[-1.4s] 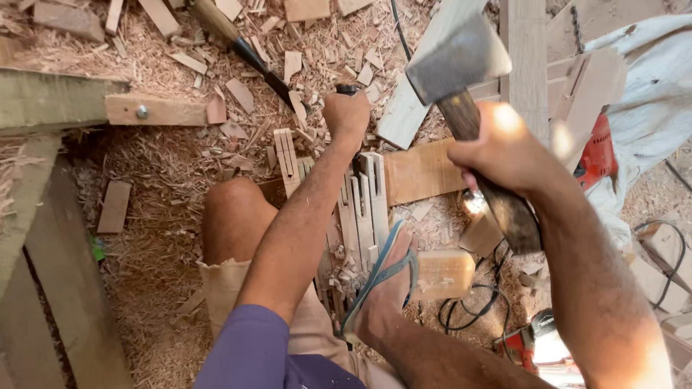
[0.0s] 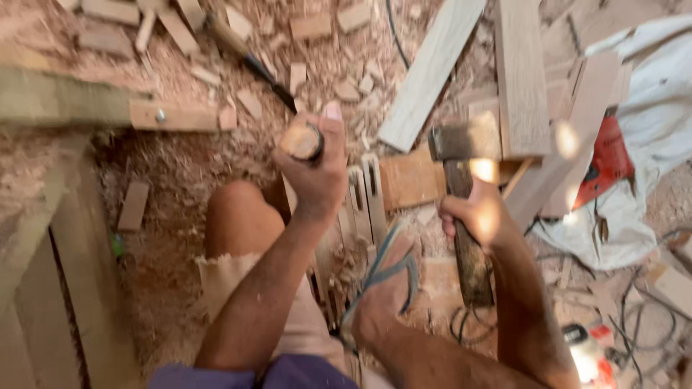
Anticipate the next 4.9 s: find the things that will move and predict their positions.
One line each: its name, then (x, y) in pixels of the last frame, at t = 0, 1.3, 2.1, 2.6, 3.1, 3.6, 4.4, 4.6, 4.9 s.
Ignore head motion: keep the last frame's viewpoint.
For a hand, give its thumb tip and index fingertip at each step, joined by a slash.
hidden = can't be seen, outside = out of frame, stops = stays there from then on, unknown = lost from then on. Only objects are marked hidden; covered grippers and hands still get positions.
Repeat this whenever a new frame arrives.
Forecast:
hatchet with wooden handle: (465, 194) (478, 167) (415, 149) (417, 118) (402, 108) (412, 91) (386, 100) (418, 123) (486, 183)
narrow black-handled chisel: (308, 151) (370, 175) (366, 160) (362, 134) (356, 130) (362, 130) (356, 133) (354, 134) (353, 123)
left hand: (336, 117)/(336, 138) (400, 167)/(393, 164) (390, 121)/(387, 120) (377, 93)/(373, 112) (375, 91)/(374, 115) (380, 102)/(381, 117) (369, 105)/(372, 118) (370, 111)/(369, 118) (363, 80)/(367, 89)
right hand: (443, 206)/(444, 190) (453, 215)/(471, 214) (423, 178)/(427, 144) (419, 144)/(428, 121) (406, 134)/(412, 115) (421, 117)/(428, 100) (390, 99)/(399, 102) (412, 149)/(412, 138) (467, 198)/(466, 186)

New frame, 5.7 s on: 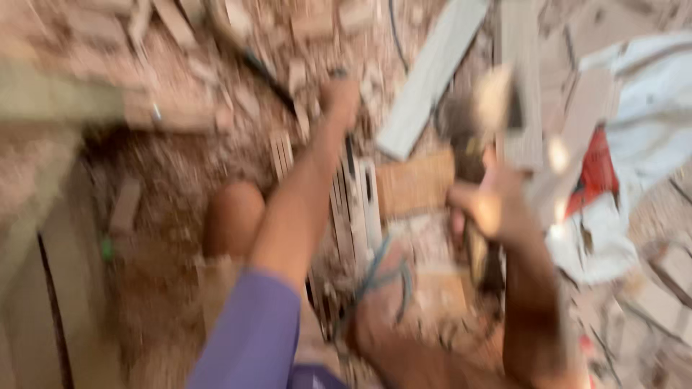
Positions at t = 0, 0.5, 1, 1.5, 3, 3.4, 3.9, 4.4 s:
hatchet with wooden handle: (476, 173) (449, 251) (446, 248) (448, 248) (510, 234) (471, 203) (524, 234) (558, 238)
narrow black-handled chisel: (344, 121) (302, 133) (304, 69) stops
wide chisel with wooden handle: (251, 59) (251, 59) (250, 54) (247, 69) (387, 171) (361, 135) (380, 174) (388, 192)
left hand: (352, 98)/(353, 107) (320, 94)/(325, 108) (285, 52)/(269, 34) (260, 50)/(254, 50) (413, 174)/(407, 166) (389, 131)/(386, 132) (405, 166)/(396, 168) (414, 185)/(405, 184)
right hand: (452, 193)/(455, 172) (431, 251)/(436, 255) (429, 248)/(434, 254) (431, 248)/(436, 247) (431, 222)/(446, 201) (446, 238)/(467, 224) (466, 251)/(486, 227) (470, 252)/(476, 227)

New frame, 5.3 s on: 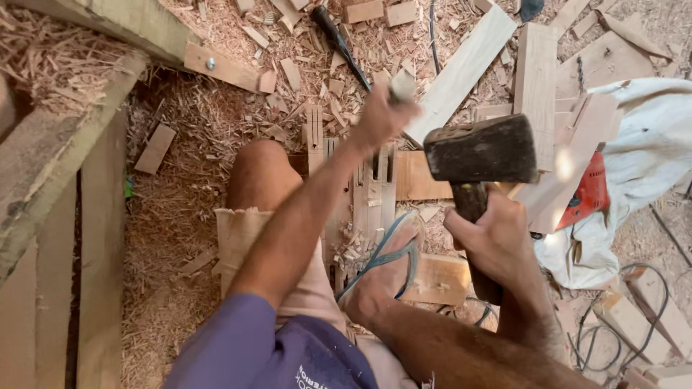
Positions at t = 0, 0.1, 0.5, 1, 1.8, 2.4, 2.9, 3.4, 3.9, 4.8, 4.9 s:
hatchet with wooden handle: (474, 192) (482, 191) (551, 194) (501, 187) (453, 172) (527, 202) (516, 219) (421, 200) (417, 194) (509, 205) (514, 207)
wide chisel with wooden handle: (396, 103) (391, 90) (404, 151) (411, 123) (398, 159) (429, 115) (400, 166) hidden hidden (423, 162) (420, 163)
left hand: (429, 121)/(423, 122) (419, 105)/(412, 104) (430, 145)/(423, 143) (435, 130)/(435, 119) (438, 139)/(436, 132) (443, 134)/(436, 98) (429, 168)/(414, 169) (414, 190)/(410, 185) (396, 144)/(397, 146) (445, 167)/(436, 162) (442, 168)/(432, 163)
right hand: (454, 214)/(466, 203) (457, 211)/(471, 198) (490, 202)/(505, 189) (466, 203)/(477, 192) (444, 198)/(457, 184) (486, 218)/(497, 220) (472, 235)/(477, 246) (425, 217)/(432, 206) (418, 217)/(433, 204) (472, 220)/(480, 217) (475, 220)/(486, 210)

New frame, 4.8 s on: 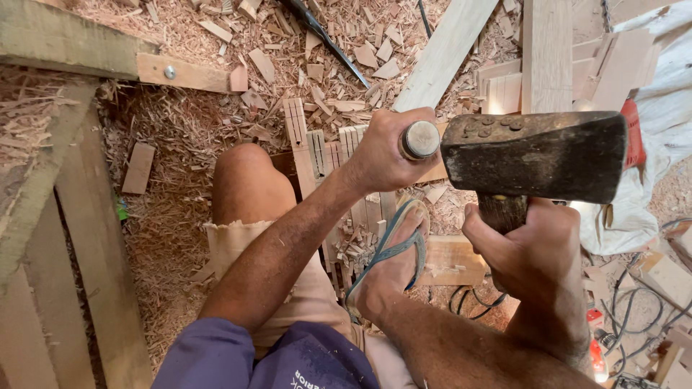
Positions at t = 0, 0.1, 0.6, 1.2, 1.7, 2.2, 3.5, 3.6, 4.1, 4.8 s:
hatchet with wooden handle: (514, 189) (518, 193) (548, 214) (490, 190) (414, 178) (411, 179) (447, 188) (446, 192) (448, 194) (455, 192)
narrow black-handled chisel: (327, 40) (327, 40) (327, 40) (327, 40) (327, 40) (327, 40) (327, 40) (327, 40) (316, 34) (340, 54)
wide chisel with wooden handle: (413, 147) (410, 148) (395, 170) (390, 113) hidden hidden (256, 30) (242, 43) (230, 42) (230, 42)
left hand: (439, 151)/(428, 146) (435, 152)/(423, 147) (422, 175)/(421, 164) (416, 104)/(409, 112) (395, 117)/(387, 125) (412, 150)/(403, 149) outside outside/(182, 4) (299, 17)/(270, 15) (370, 50)/(364, 64)
right hand: (472, 210)/(482, 205) (474, 212)/(487, 198) (442, 211)/(456, 175) (459, 210)/(471, 177) (407, 196)/(424, 188) (420, 185)/(425, 169) (432, 193)/(436, 193) (432, 197)/(435, 198) (431, 196)/(437, 200) (440, 193)/(440, 190)

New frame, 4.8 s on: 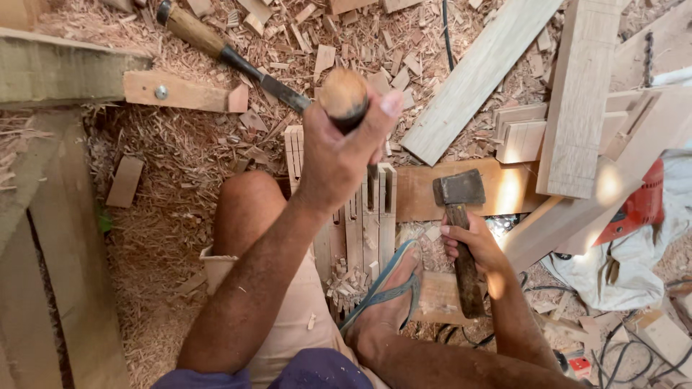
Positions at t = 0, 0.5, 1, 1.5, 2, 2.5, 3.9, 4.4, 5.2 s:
hatchet with wooden handle: (461, 229) (483, 222) (523, 205) (610, 293) (433, 185) (447, 188) (470, 52) (467, 102) (481, 187)
narrow black-handled chisel: (353, 121) (394, 171) (378, 192) (383, 216) (377, 201) hidden (365, 114) (372, 114) (350, 185)
left hand: (388, 102)/(380, 113) (439, 168)/(418, 158) (412, 150)/(405, 160) (419, 179)/(405, 187) (420, 175)/(423, 165) (419, 125)/(419, 128) (389, 72)/(385, 91) (398, 98)/(397, 111) (390, 127)/(374, 157)
right hand: (444, 229)/(444, 224) (460, 224)/(469, 216) (487, 219)/(497, 215) (519, 296)/(556, 262) (429, 220)/(445, 204) (449, 228)/(469, 213) (442, 72)/(444, 47) (453, 140)/(450, 128) (461, 198)/(468, 185)

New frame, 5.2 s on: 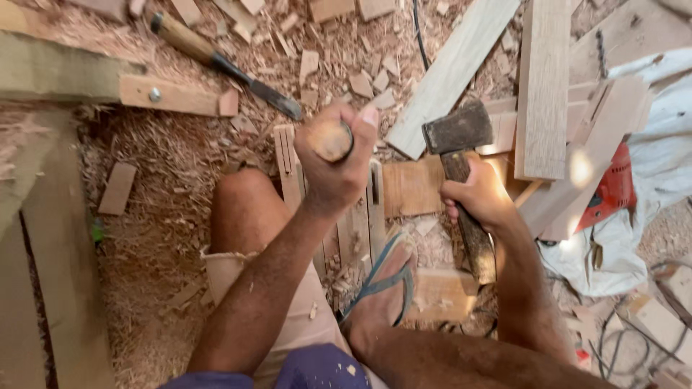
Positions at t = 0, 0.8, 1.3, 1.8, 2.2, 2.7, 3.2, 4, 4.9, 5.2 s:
hatchet with wooden handle: (463, 178) (422, 105) (415, 70) (399, 68) (390, 63) (384, 73) (393, 84) (459, 129) (464, 215) (465, 217)
narrow black-handled chisel: (335, 151) (376, 139) (372, 121) (365, 121) (357, 120) (361, 123) (365, 138) (357, 120) (321, 131) (346, 164)
left hand: (370, 112)/(358, 141) (394, 96)/(394, 97) (385, 73)/(385, 84) (383, 78)/(379, 95) (376, 72)/(379, 83) (375, 87)/(374, 92) (382, 104)/(378, 121) (368, 74)/(374, 90) (354, 89)/(350, 114) (378, 128)/(371, 150)
right hand: (445, 190)/(450, 177) (423, 132)/(426, 103) (418, 98)/(428, 75) (407, 97)/(408, 66) (401, 91)/(407, 80) (391, 101)/(391, 90) (402, 114)/(397, 93) (442, 153)/(446, 151) (446, 218)/(453, 214) (446, 220)/(453, 214)

